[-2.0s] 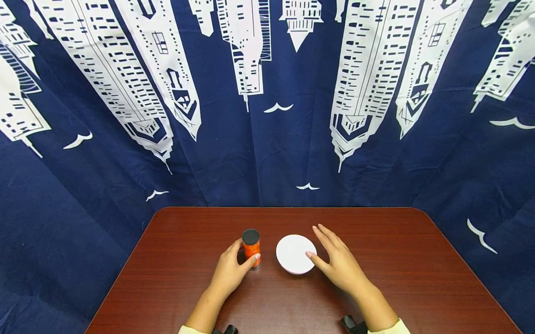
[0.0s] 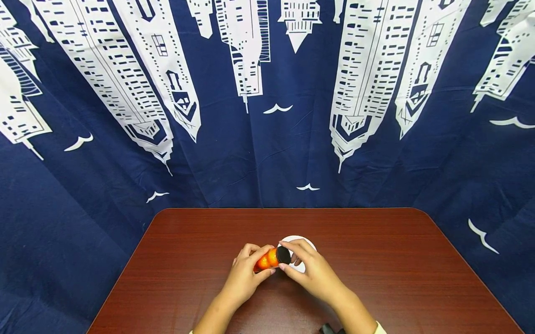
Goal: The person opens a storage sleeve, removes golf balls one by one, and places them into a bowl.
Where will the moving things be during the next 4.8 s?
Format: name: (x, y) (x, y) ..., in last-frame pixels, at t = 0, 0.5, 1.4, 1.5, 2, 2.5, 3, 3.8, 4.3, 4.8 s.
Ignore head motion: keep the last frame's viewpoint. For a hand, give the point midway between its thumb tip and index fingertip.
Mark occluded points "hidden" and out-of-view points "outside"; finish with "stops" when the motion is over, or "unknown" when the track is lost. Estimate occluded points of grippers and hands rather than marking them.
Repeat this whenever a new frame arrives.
black sleeve cap: (283, 255) (286, 261) (287, 260) (287, 260) (288, 258) (299, 248) (316, 241) (327, 250) (328, 256) (327, 256)
orange golf ball: (274, 258) (276, 261) (277, 260) (277, 260) (275, 260) (270, 252) (267, 249) stops
left hand: (280, 259) (282, 263) (282, 262) (282, 262) (280, 261) (276, 255) (272, 252) stops
right hand: (286, 255) (288, 262) (289, 261) (290, 261) (291, 258) (302, 248) (319, 240) (330, 248) (330, 256) (329, 254)

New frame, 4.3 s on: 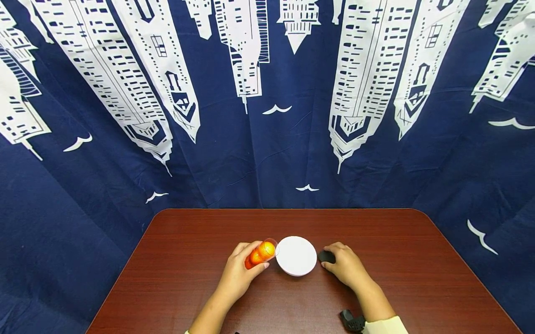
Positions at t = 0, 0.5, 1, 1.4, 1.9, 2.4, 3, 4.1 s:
orange golf ball: (267, 250) (266, 250) (266, 250) (268, 250) (273, 251) (275, 253) (277, 257) (286, 256)
orange golf ball: (257, 257) (256, 257) (256, 256) (256, 255) (259, 253) (262, 253) (263, 254) (269, 255)
orange golf ball: (249, 263) (248, 264) (248, 263) (248, 262) (252, 258) (249, 249) (254, 249) (254, 249)
right hand: (329, 257) (328, 255) (328, 241) (318, 240) (306, 247) (295, 256) stops

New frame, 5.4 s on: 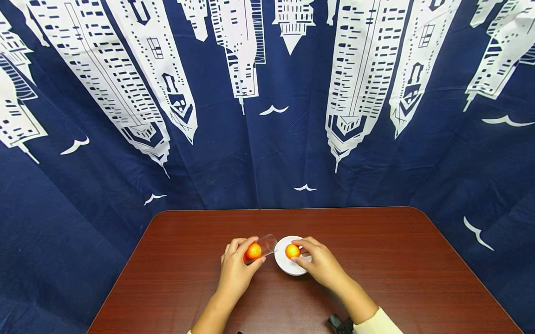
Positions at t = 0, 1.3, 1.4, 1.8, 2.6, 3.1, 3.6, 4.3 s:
orange golf ball: (293, 251) (291, 258) (291, 258) (291, 258) (298, 265) stops

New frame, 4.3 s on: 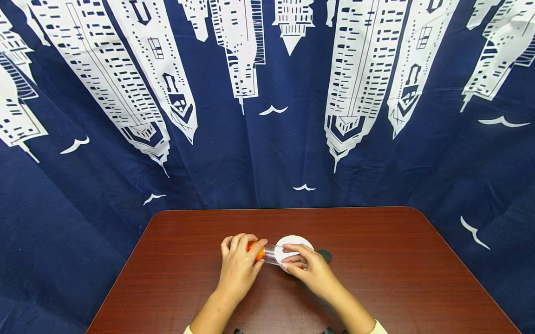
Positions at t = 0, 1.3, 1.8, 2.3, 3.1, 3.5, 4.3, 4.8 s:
orange golf ball: (258, 251) (282, 256) (286, 254) (291, 247) (287, 251) (285, 254) stops
orange golf ball: (249, 247) (266, 254) (265, 253) (261, 248) (258, 246) (249, 256) stops

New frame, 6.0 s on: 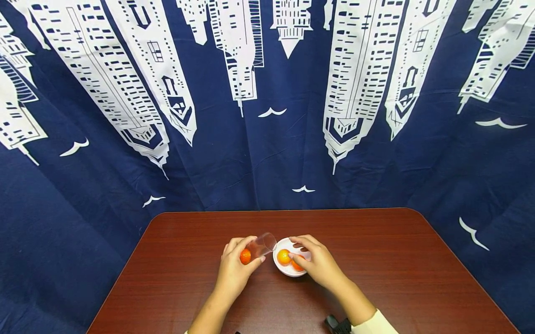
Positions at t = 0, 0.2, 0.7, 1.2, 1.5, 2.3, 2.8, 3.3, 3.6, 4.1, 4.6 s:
orange golf ball: (246, 256) (246, 255) (247, 251) (247, 248) (249, 249) (267, 254) (279, 255) (281, 256) (283, 256) (283, 254) (290, 249)
right hand: (295, 247) (296, 247) (294, 250) (290, 254) (289, 256) (289, 257) (290, 256) (288, 256) (288, 256) (289, 254) (295, 250)

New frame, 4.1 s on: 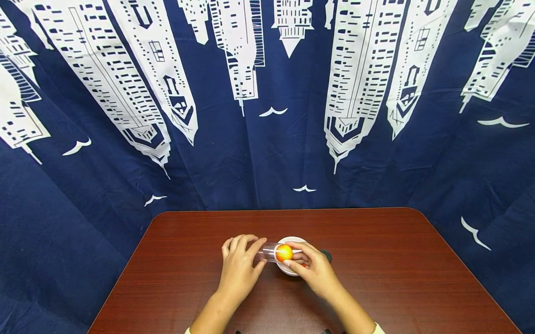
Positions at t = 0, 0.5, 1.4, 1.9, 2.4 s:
orange golf ball: (284, 253) (291, 248) (288, 261) stops

